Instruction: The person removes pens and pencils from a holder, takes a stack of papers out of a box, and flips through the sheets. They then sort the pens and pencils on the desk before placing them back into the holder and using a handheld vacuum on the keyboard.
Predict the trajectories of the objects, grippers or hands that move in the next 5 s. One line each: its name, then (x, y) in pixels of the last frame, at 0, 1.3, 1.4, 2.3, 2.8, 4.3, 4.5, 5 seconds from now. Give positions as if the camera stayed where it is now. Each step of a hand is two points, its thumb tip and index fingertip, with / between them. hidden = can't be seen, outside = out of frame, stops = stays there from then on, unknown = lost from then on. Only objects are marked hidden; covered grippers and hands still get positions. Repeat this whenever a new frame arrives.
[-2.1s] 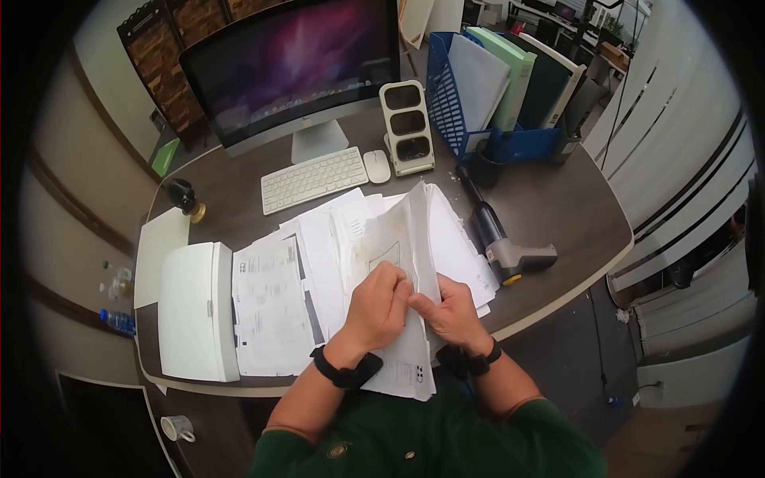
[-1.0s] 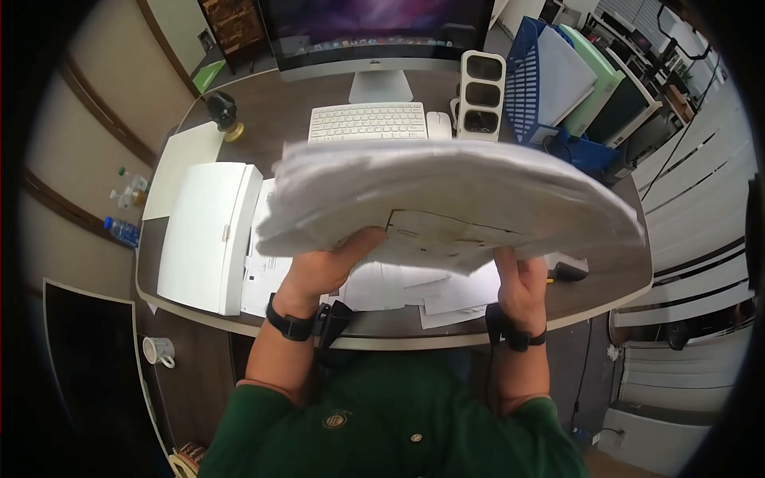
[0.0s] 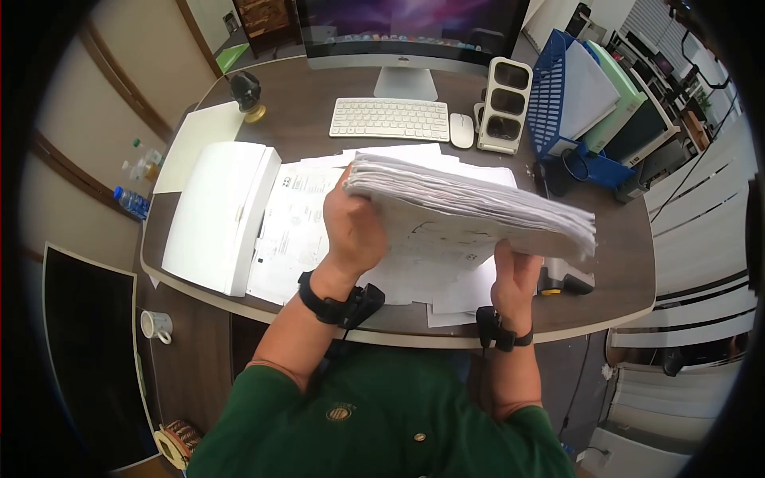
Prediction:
thick paper stack with floor plan sheet: (464, 221) (541, 236) (539, 238) (532, 245) (534, 240) (530, 240) (524, 238) (464, 244)
grayish printed sheets with logo: (296, 233) (296, 233) (298, 229) (311, 222) (305, 200) (484, 211) (486, 225) (478, 238)
left hand: (356, 208)/(382, 158) (353, 217)/(320, 194) (352, 238)/(324, 222) (367, 213)/(341, 208) (315, 194)/(312, 195) (470, 265)/(490, 229) (493, 273)/(496, 226) (492, 271)/(493, 230)
right hand: (497, 247)/(521, 215) (558, 269)/(574, 252) (561, 270)/(572, 252) (549, 280)/(564, 259) (551, 276)/(559, 259) (503, 255)/(495, 243) (506, 248)/(491, 237) (527, 244)/(494, 228)

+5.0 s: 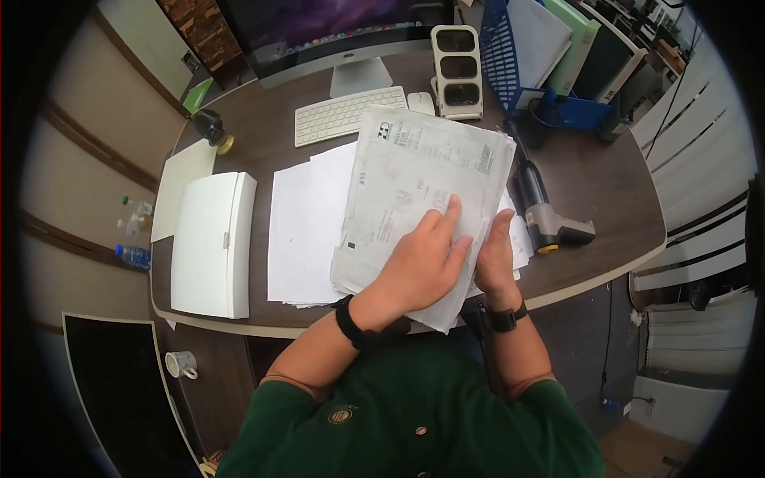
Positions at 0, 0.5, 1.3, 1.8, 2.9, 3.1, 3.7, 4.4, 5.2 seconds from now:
thick paper stack with floor plan sheet: (430, 221) (447, 199) (451, 198) (278, 161) (305, 252) (305, 250) (277, 249) (290, 251) (294, 257)
grayish printed sheets with logo: (418, 213) (443, 199) (437, 215) (278, 161) (300, 253) (300, 251) (271, 249) (283, 251) (288, 258)
sheaf of blank white papers: (307, 231) (307, 231) (307, 231) (307, 231) (307, 231) (307, 231) (280, 223) (275, 205) (284, 186)
left hand: (464, 243)/(457, 199) (384, 185)/(340, 139) (400, 214)/(400, 190) (228, 190)/(226, 169) (273, 256)/(278, 250) (274, 256)/(279, 251) (261, 261)/(270, 248) stops
right hand: (497, 206)/(461, 197) (495, 230)/(488, 218) (485, 210)/(492, 187) (482, 191)/(474, 163) (346, 219)/(366, 200) (345, 215)/(368, 196) (318, 219)/(334, 200) (316, 218)/(313, 189) (384, 159)/(360, 116)

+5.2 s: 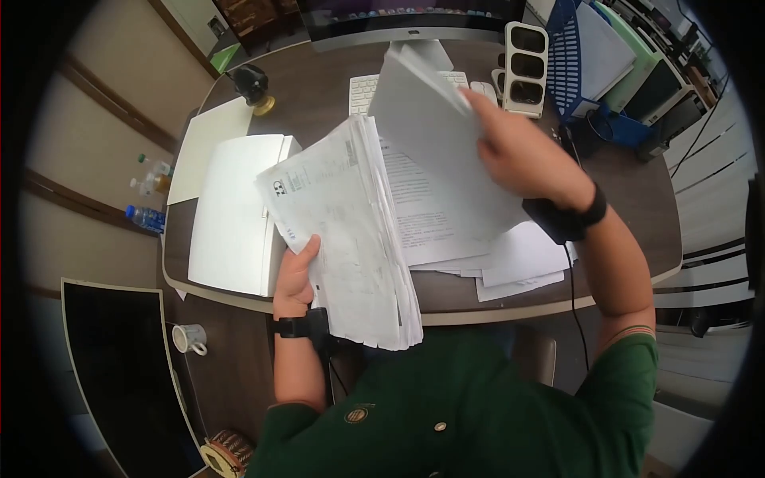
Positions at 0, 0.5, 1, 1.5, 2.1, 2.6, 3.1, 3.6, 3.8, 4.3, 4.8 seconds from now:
thick paper stack with floor plan sheet: (347, 233) (365, 228) (335, 247) (332, 247) (367, 229) (365, 229) (371, 225) (370, 227) (368, 226) (383, 117) (435, 144)
grayish printed sheets with logo: (339, 233) (363, 229) hidden hidden hidden hidden hidden hidden hidden hidden hidden
sheaf of blank white papers: (442, 149) (527, 91) (375, 222) (374, 225) (372, 227) (369, 227) (374, 223) (371, 226) (370, 226) (394, 119) (437, 163)
left hand: (316, 237)/(323, 222) (331, 232)/(335, 226) (321, 222)/(339, 226) (317, 222)/(336, 227) (306, 222)/(334, 219) (303, 217)/(335, 210) (311, 224)/(334, 220) (313, 221)/(335, 222) (328, 230)/(333, 223) (311, 175)/(306, 147) (365, 184)/(367, 160)
right hand: (487, 143)/(466, 94) (608, 102)/(609, 51) (423, 207)/(411, 179) (411, 211)/(409, 182) (408, 200)/(407, 179) (408, 202)/(411, 183) (417, 192)/(419, 150) (414, 188)/(418, 155) (411, 192)/(427, 159) (493, 130)/(488, 108) (490, 161)/(494, 142)

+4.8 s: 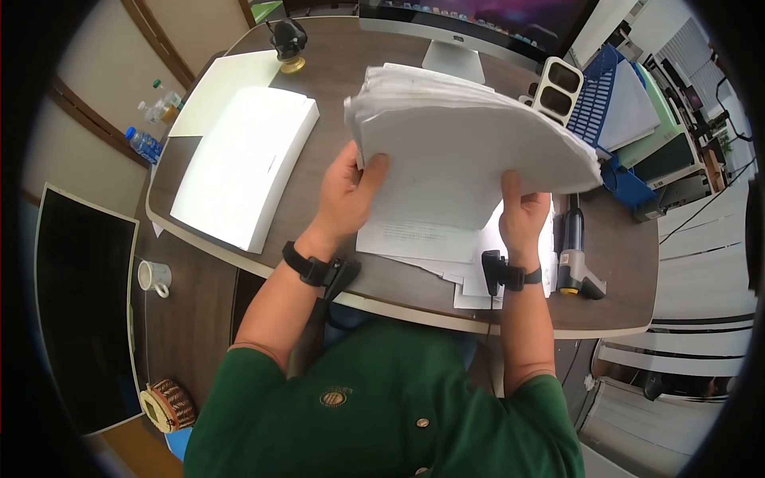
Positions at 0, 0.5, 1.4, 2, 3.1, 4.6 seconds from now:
thick paper stack with floor plan sheet: (460, 143) (458, 159) (472, 168) (461, 175) (464, 173) (472, 176)
sheaf of blank white papers: (457, 161) (452, 176) (463, 196) (450, 203) (460, 191) (464, 192)
left hand: (384, 161)/(392, 140) (376, 149)/(377, 138) (446, 195)/(383, 68) (418, 180)/(403, 133) (425, 185)/(419, 149) (417, 178)/(415, 151)
right hand: (505, 174)/(512, 158) (537, 185)/(538, 157) (531, 196)/(534, 170) (517, 195)/(522, 173) (508, 206)/(519, 184) (552, 196)/(625, 172)

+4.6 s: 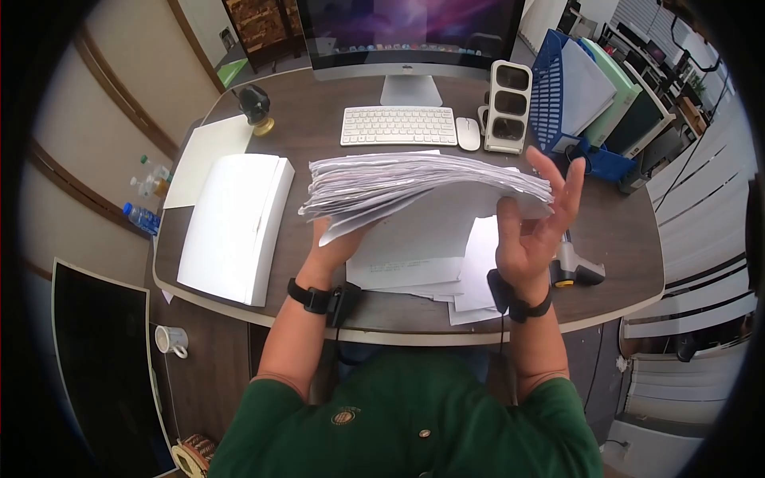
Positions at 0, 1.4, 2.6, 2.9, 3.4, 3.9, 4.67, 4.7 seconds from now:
thick paper stack with floor plan sheet: (424, 203) (423, 188) (418, 257) (410, 261) (340, 254) (341, 258) (331, 255) (330, 254)
sheaf of blank white papers: (421, 220) (423, 188) (418, 257) (410, 261) (340, 254) (341, 258) (329, 254) (328, 254)
sheaf of white papers with printed text: (404, 265) (404, 265) (404, 265) (404, 265) (404, 265) (416, 213) (423, 220) (422, 219)
left hand: (383, 215)/(376, 191) (381, 208)/(379, 194) (371, 258)/(381, 252) (361, 262)/(376, 259) (303, 275)/(309, 262) (304, 273)/(308, 262) (293, 276)/(299, 262) (293, 276)/(298, 262)
right hand: (499, 203)/(567, 157) (493, 165)/(481, 161) (465, 256)/(466, 225) (459, 261)/(460, 230) (450, 243)/(474, 219) (440, 241)/(459, 229) (468, 236)/(478, 242) (468, 237)/(479, 241)

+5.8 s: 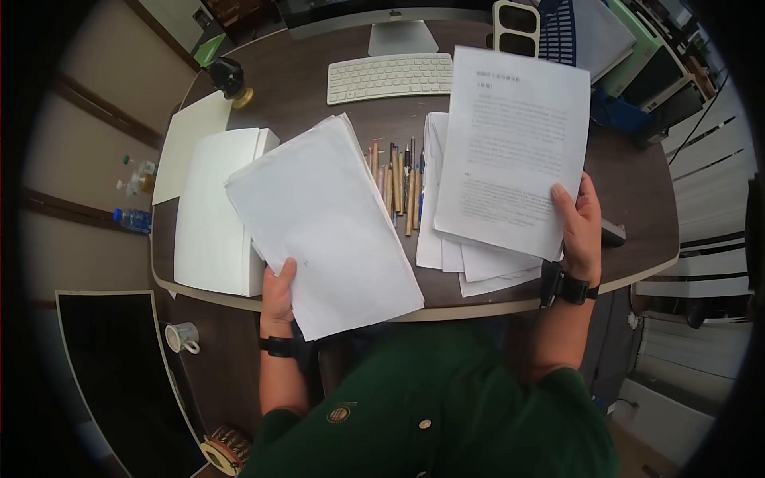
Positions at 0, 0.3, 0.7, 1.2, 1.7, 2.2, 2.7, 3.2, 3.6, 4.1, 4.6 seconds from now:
thick paper stack with floor plan sheet: (329, 227) (328, 227) (326, 227) (346, 205) (351, 230) (386, 221) (383, 221) (383, 220) (384, 220) (397, 198) (460, 133)
sheaf of blank white papers: (329, 227) (328, 227) (326, 227) (346, 205) (345, 228) hidden hidden hidden hidden hidden hidden
sheaf of white papers with printed text: (514, 153) (504, 181) (509, 178) (575, 149) (420, 217) (396, 217) (389, 218) (388, 216) (387, 217) (401, 197) (473, 138)
left hand: (291, 259)/(296, 241) (291, 258)/(297, 241) (290, 258)/(294, 240) (296, 241)/(306, 220) (353, 227)/(357, 221) (325, 223)/(353, 215) (323, 222)/(350, 215) (337, 223)/(354, 220) (347, 227)/(355, 223) (345, 231)/(350, 213) (375, 212)/(379, 178)
right hand: (558, 185)/(557, 168) (542, 206)/(542, 186) (551, 203)/(553, 181) (620, 212)/(625, 182) (486, 226)/(478, 199) (457, 219)/(455, 197) (454, 214)/(448, 196) (451, 212)/(447, 190) (452, 213)/(451, 189) (464, 216)/(471, 177) (525, 203)/(513, 167)

